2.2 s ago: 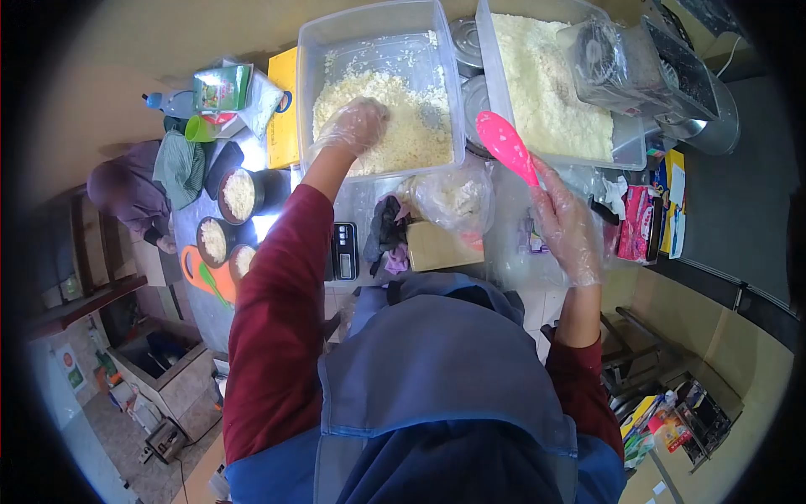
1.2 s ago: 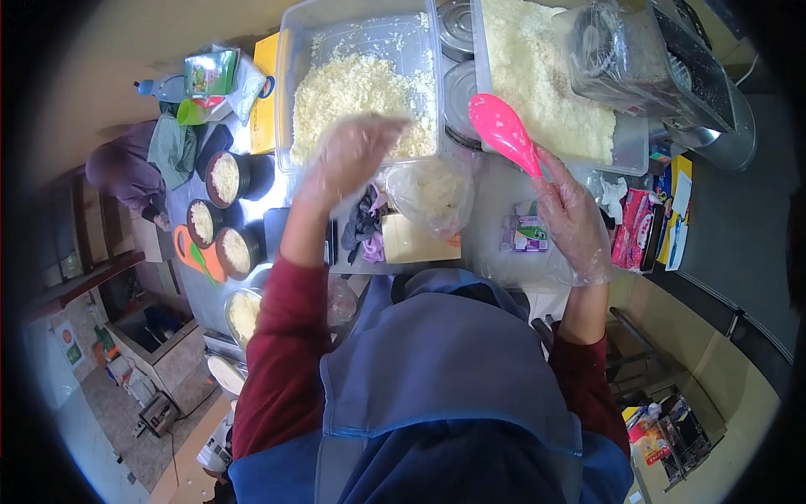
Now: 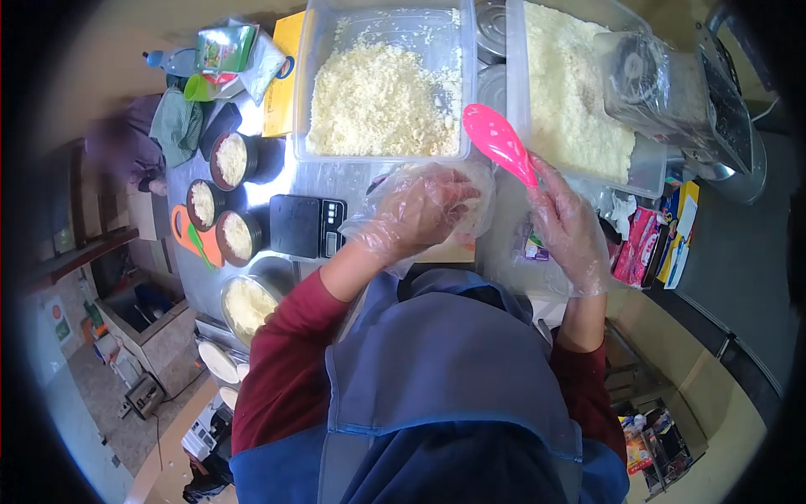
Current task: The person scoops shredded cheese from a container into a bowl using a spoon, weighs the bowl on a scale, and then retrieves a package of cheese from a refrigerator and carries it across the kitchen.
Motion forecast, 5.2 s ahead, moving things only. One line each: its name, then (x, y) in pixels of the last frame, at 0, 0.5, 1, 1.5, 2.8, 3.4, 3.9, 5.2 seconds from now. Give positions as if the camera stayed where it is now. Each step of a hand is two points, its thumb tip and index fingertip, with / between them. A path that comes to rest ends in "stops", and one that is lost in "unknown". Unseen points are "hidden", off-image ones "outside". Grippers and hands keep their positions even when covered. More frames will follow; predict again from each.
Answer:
pink plastic spoon: (499, 141) (419, 130) (431, 116) (431, 90) (451, 91) (485, 107) (443, 100) (438, 69)
left hand: (460, 210)/(472, 197) (419, 195)/(413, 181) (402, 193)/(401, 192) (319, 125)/(319, 121) (427, 118)/(435, 110) (433, 108)/(430, 119) (385, 97)/(408, 86) (351, 102)/(357, 96)
right hand: (531, 191)/(531, 163) (441, 142)/(447, 144) (454, 129)/(455, 115) (466, 127)/(467, 104) (482, 142)/(485, 117) (516, 161)/(518, 134) (479, 146)/(481, 118) (462, 95)/(472, 88)

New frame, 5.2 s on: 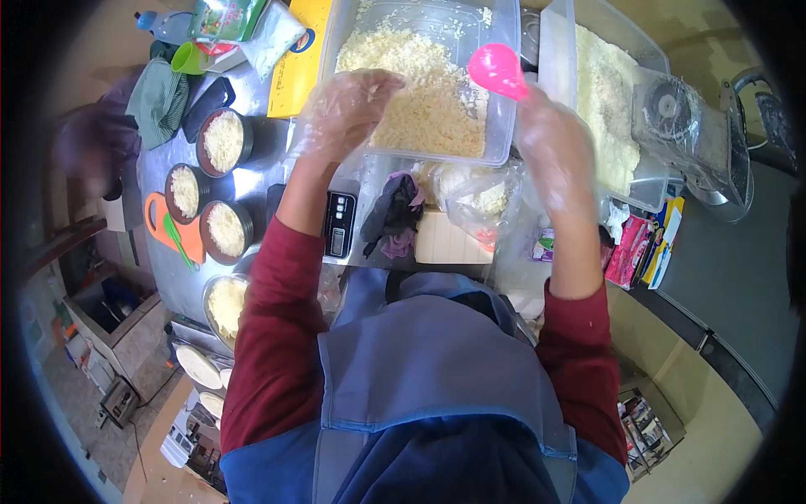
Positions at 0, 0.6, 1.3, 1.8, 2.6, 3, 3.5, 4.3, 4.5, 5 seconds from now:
pink plastic spoon: (501, 73) (476, 49) (462, 122) (450, 104) (461, 115) (441, 143) (485, 107) (470, 133) (482, 89) (432, 76)
left hand: (396, 89)/(399, 83) (366, 91)/(367, 84) (361, 92)/(362, 81) (362, 93)/(362, 80) (363, 92)/(363, 85) (364, 92)/(362, 86) (364, 91)/(362, 86) (363, 92)/(363, 85) (360, 92)/(363, 83) (339, 91)/(343, 61)
right hand: (525, 105)/(529, 98) (489, 65)/(498, 63) (484, 102)/(497, 110) (473, 114)/(488, 121) (480, 132)/(491, 139) (473, 136)/(486, 142) (510, 102)/(522, 113) (502, 131)/(520, 142) (517, 102)/(532, 110) (470, 92)/(476, 94)

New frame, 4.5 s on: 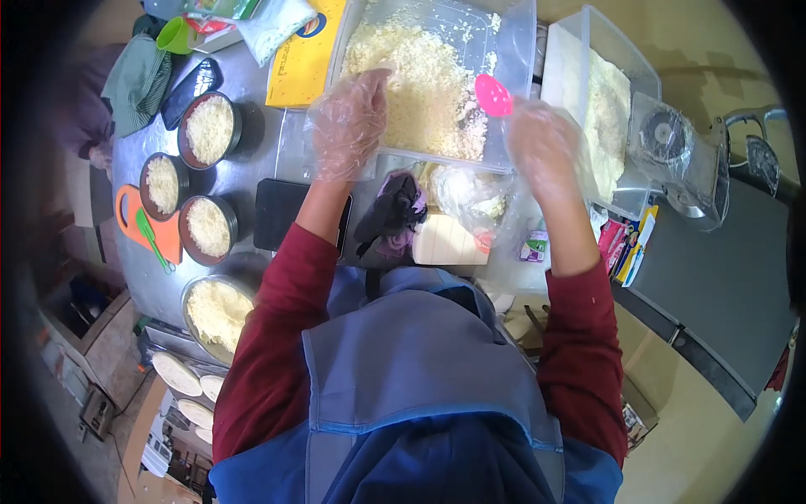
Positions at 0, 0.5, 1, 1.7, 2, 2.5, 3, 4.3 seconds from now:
pink plastic spoon: (496, 98) (456, 81) (467, 95) (625, 189) (663, 224) (653, 219) (668, 234) (648, 255)
clear tub of finely grated cheese: (602, 116) (602, 116) (602, 116) (602, 116) (603, 127) (592, 158) (577, 142) (577, 142)
left hand: (378, 87)/(381, 79) (357, 85)/(369, 53) (366, 78)/(374, 56) (586, 193)/(604, 174) (586, 201)/(590, 195) (569, 241)/(574, 232) (616, 147)/(622, 153) (622, 107)/(633, 107)
right hand: (529, 115)/(542, 124) (495, 103)/(496, 104) (514, 121)/(508, 100) (630, 235)/(618, 221) (658, 257)/(650, 247) (658, 252)/(652, 244) (668, 269)/(663, 261) (650, 285)/(645, 277)

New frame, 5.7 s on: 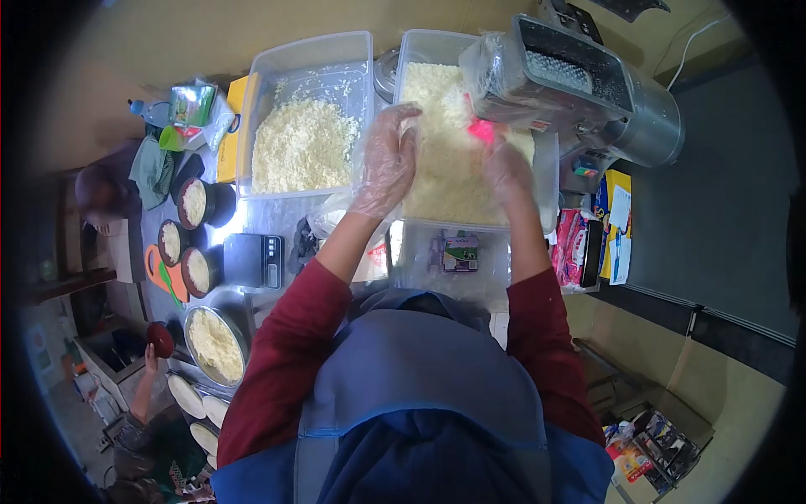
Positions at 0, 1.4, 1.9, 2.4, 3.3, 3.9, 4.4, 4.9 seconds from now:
pink plastic spoon: (482, 131) (497, 167) (490, 160) (507, 203) (512, 174) (371, 184) (439, 201) (514, 158)
stack of red and black bowls: (160, 339) (160, 339) (160, 339) (160, 339) (160, 339) (163, 336) (164, 338) (123, 280)
left hand: (417, 129)/(416, 117) (385, 147)/(376, 112) (281, 222)/(262, 196) (258, 246)/(236, 224) (165, 318)/(161, 309) (172, 335)/(171, 339) (170, 331)/(168, 327) (141, 299)/(141, 295)
right hand: (493, 145)/(494, 140) (518, 196)/(521, 190) (522, 186)/(519, 171) (543, 232)/(531, 204) (542, 215)/(540, 184) (389, 226)/(412, 199) (452, 249)/(479, 232) (530, 191)/(541, 179)

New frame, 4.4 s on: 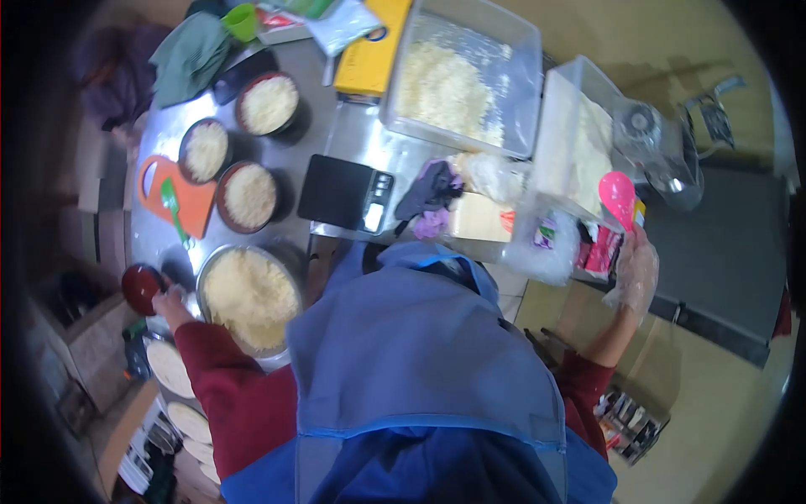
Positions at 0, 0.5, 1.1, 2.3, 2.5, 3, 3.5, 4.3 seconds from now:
pink plastic spoon: (620, 199) (618, 179) (615, 166) (472, 106) (461, 114) (512, 72) (484, 59) (465, 107)
stack of red and black bowls: (145, 289) (122, 192) (451, 126) (351, 103) (362, 99) (449, 73) (439, 78) (370, 91)
left hand: (157, 279)/(152, 273) (147, 226)/(149, 220) (467, 177)/(436, 139) (339, 120)/(318, 107) (345, 116)/(329, 109) (444, 73)/(403, 67) (417, 75)/(405, 79) (347, 100)/(333, 99)
right hand: (632, 231)/(635, 225) (625, 204)/(628, 198) (622, 190)/(623, 177) (488, 120)/(486, 124) (471, 119)/(468, 120) (535, 97)/(529, 92) (525, 93)/(517, 75) (477, 119)/(471, 121)

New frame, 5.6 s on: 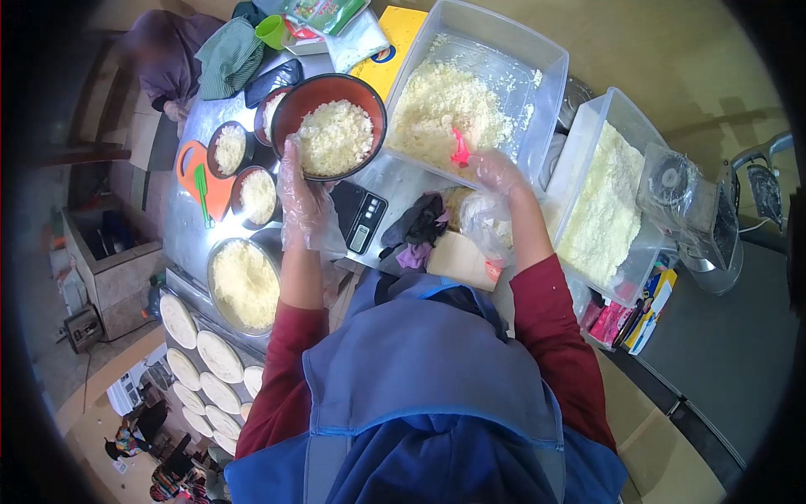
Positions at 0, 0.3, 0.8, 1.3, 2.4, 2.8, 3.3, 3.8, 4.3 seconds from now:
pink plastic spoon: (458, 146) (491, 119) (515, 125) (489, 90) (483, 108) (519, 149) (638, 237) (597, 228) (643, 244)
stack of red and black bowls: (329, 127) (372, 120) (474, 134) (353, 124) (451, 120) (491, 153) (505, 194) (529, 210) (579, 207)
left hand: (286, 141)/(307, 131) (333, 125)/(338, 122) (428, 125)/(446, 122) (314, 139)/(334, 125) (408, 116)/(427, 113) (447, 151)/(468, 139) (471, 207)/(475, 177) (505, 227)/(497, 193) (564, 207)/(545, 190)
right hand: (469, 164)/(474, 167) (507, 142)/(502, 144) (553, 177)/(553, 144) (503, 112)/(502, 109) (531, 155)/(527, 122) (564, 197)/(563, 162) (644, 267)/(647, 249) (604, 249)/(604, 239) (648, 276)/(641, 262)

